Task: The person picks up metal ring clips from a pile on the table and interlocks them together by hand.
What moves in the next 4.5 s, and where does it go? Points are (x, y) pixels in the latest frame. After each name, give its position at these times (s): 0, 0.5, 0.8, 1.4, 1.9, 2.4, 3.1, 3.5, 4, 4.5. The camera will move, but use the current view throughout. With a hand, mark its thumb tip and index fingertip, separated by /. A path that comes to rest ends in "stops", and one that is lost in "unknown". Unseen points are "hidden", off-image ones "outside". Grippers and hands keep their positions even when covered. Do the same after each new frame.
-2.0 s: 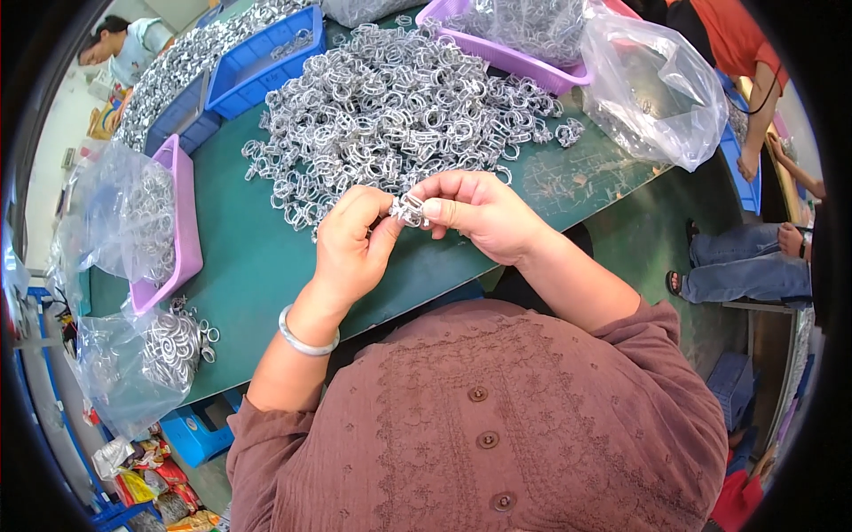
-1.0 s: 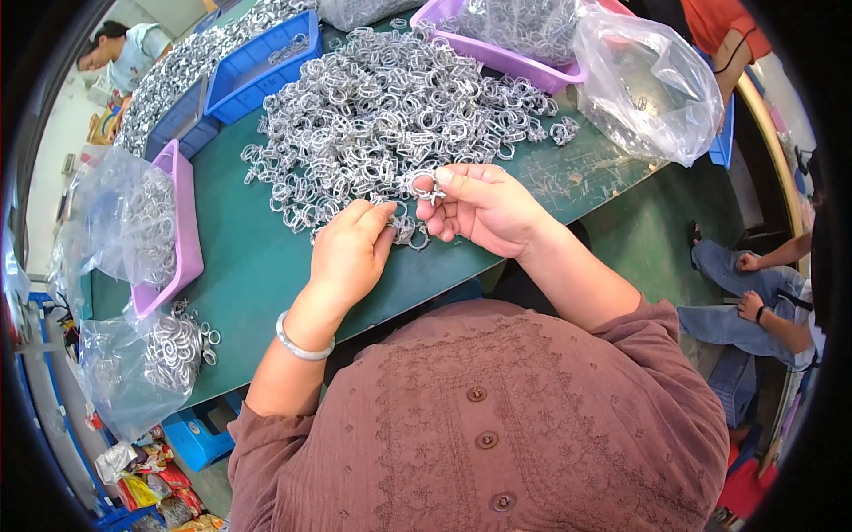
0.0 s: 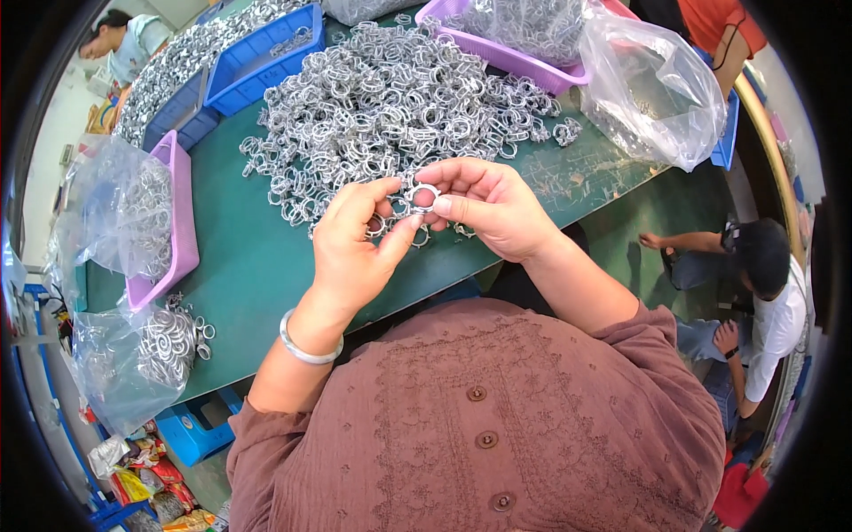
silver metal ring clip: (421, 198) (419, 202) (419, 203) (422, 206) (424, 209) (424, 210) (423, 212) (423, 215) (418, 220) (407, 216)
left hand: (408, 217)/(400, 189) (408, 220)/(402, 198) (408, 220)/(401, 199) (405, 222)/(398, 220) (404, 225)/(400, 221) (405, 222)/(403, 210) (409, 231)/(404, 201) (408, 230)/(405, 201) (412, 228)/(418, 198) (407, 229)/(409, 196)
right hand: (438, 201)/(419, 180) (440, 203)/(425, 182) (437, 207)/(425, 184) (440, 212)/(428, 185) (445, 217)/(432, 191) (444, 225)/(431, 195) (442, 224)/(430, 193) (441, 226)/(428, 196) (433, 230)/(423, 207) (437, 228)/(427, 213)

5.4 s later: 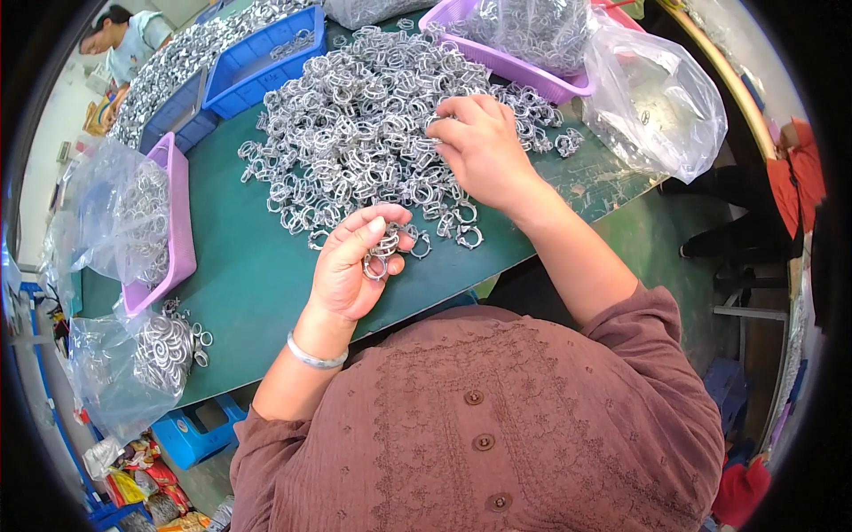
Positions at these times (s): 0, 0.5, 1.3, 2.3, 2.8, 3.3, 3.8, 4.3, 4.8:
bunch of silver ring clips: (377, 261) (377, 256) (362, 225) (353, 222) (356, 229) (364, 236) (369, 240) (363, 240) (361, 242)
silver metal ring clip: hidden (432, 122) (410, 167) (407, 196) (399, 200) (400, 205) stops
left hand: (376, 220)/(393, 207) (381, 218)/(394, 206) (394, 210)/(395, 192) (385, 203)/(386, 205) (392, 215)/(389, 197) (401, 224)/(391, 189) (404, 227)/(396, 192) (397, 230)/(388, 197) (395, 232)/(390, 199)
right hand: (443, 141)/(441, 138) (444, 119)/(439, 118) (421, 158)/(414, 161) (423, 186)/(417, 183) (426, 203)/(418, 198) (425, 214)/(411, 190) (426, 216)/(411, 186) (427, 214)/(416, 178) (429, 214)/(420, 178)

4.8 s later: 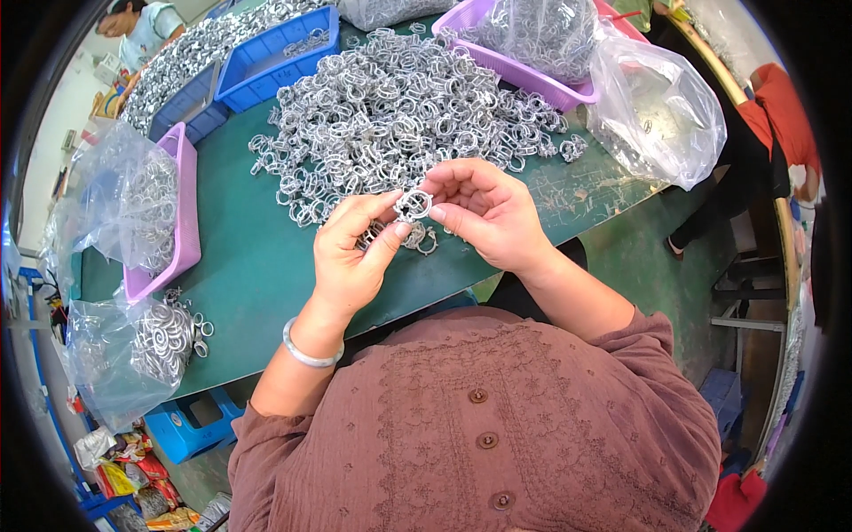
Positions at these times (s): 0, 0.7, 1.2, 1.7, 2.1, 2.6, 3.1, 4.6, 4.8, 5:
silver metal ring clip: (414, 205) (418, 214) (508, 160) hidden hidden hidden hidden hidden hidden hidden
silver metal ring clip: hidden hidden hidden hidden hidden hidden (377, 148) (379, 216) stops
left hand: (403, 227)/(401, 194) (405, 230)/(408, 201) (398, 234)/(396, 203) (347, 217)/(352, 201) (82, 196)/(76, 181) (81, 195)/(80, 184) (295, 222)/(293, 203) (370, 233)/(367, 201) (371, 235)/(366, 201) (371, 238)/(358, 196)
right hand: (438, 210)/(431, 175) (432, 213)/(432, 201) (528, 161)/(530, 150) (639, 114)/(643, 99) (585, 129)/(584, 114) (415, 165)/(413, 157) (385, 152)/(387, 153) (398, 219)/(389, 209) (399, 224)/(388, 208) (398, 229)/(387, 208)

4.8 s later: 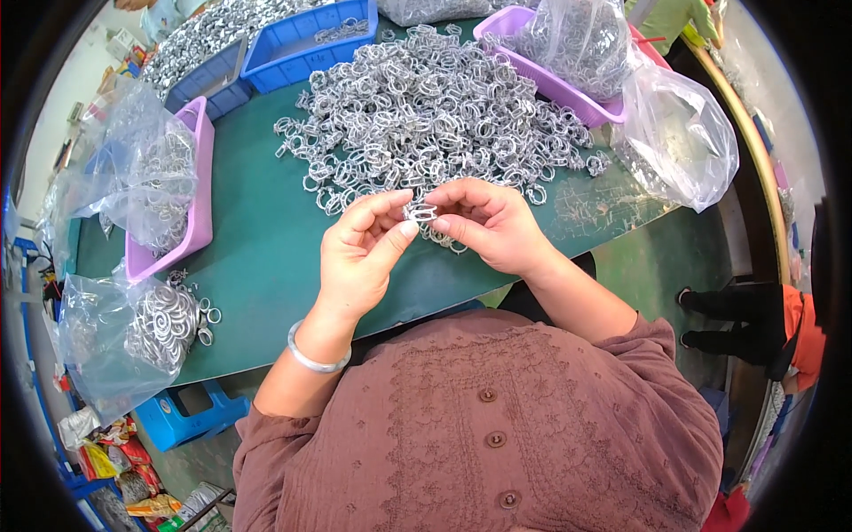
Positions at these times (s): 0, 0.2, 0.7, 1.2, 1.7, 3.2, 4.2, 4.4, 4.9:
silver metal ring clip: (421, 213) (421, 214) (422, 219) (424, 220) (426, 222) (427, 230) (416, 235) (420, 237) (432, 236)
left hand: (411, 229)/(408, 194) (411, 232)/(401, 188) (415, 238)/(394, 182) (415, 240)/(396, 183) (414, 240)/(395, 186) (413, 250)/(399, 199) (407, 252)/(394, 201) (410, 251)/(402, 203) (420, 243)/(423, 207)
right hand: (440, 220)/(430, 203) (439, 225)/(430, 203) (440, 231)/(432, 201) (443, 229)/(435, 199) (444, 233)/(437, 204) (448, 232)/(442, 193) (437, 230)/(433, 223) (441, 226)/(436, 226) (454, 227)/(448, 227)

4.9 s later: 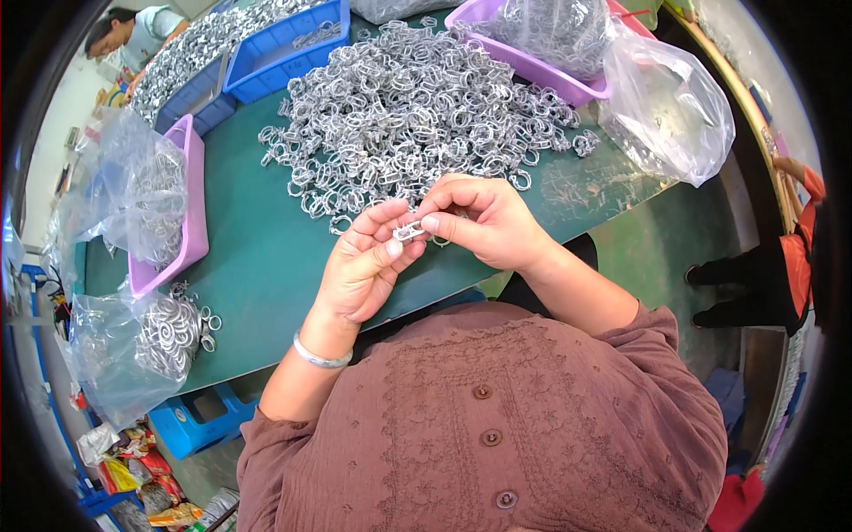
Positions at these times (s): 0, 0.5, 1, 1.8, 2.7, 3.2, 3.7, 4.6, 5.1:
silver metal ring clip: (409, 231) (433, 225) (451, 226) hidden hidden hidden hidden hidden hidden
silver metal ring clip: hidden hidden hidden hidden hidden (454, 208) (438, 224) (430, 216) (442, 217)
left hand: (398, 240)/(400, 203) (418, 232)/(428, 208) (431, 231)/(444, 211) (386, 224)/(395, 208) (399, 233)/(408, 221) (438, 220)/(441, 199) (416, 216)/(433, 213) (412, 214)/(432, 212) (423, 223)/(438, 217)
right hand: (429, 221)/(423, 221) (451, 214)/(446, 221) (471, 211)/(463, 214) (613, 123)/(615, 112) (507, 164)/(510, 160) (475, 207)/(480, 204) (461, 221)/(451, 208) (458, 222)/(447, 210) (456, 221)/(447, 216)

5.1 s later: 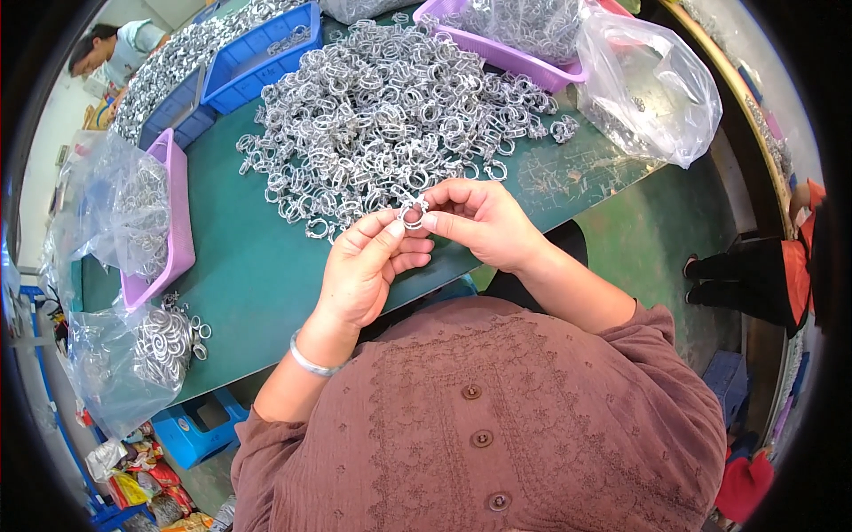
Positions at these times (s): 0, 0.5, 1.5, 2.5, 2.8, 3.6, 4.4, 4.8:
silver metal ring clip: (413, 214) (414, 221) (406, 217) (393, 231) (379, 244) (374, 258) (380, 248) (372, 217)
silver metal ring clip: hidden hidden hidden hidden hidden hidden (425, 144) (401, 183)
left hand: (394, 221)/(410, 214) (394, 220)/(406, 208) (384, 220)/(405, 211) (369, 216)/(396, 222) (367, 221)/(391, 224) (379, 222)/(393, 215) (388, 208)/(395, 194) (412, 205)/(397, 170)
right hand: (426, 217)/(418, 212) (432, 227)/(429, 216) (427, 228)/(420, 203) (438, 191)/(430, 179) (450, 149)/(437, 148) (458, 150)/(442, 146) (451, 151)/(450, 146) (432, 183)/(431, 178)

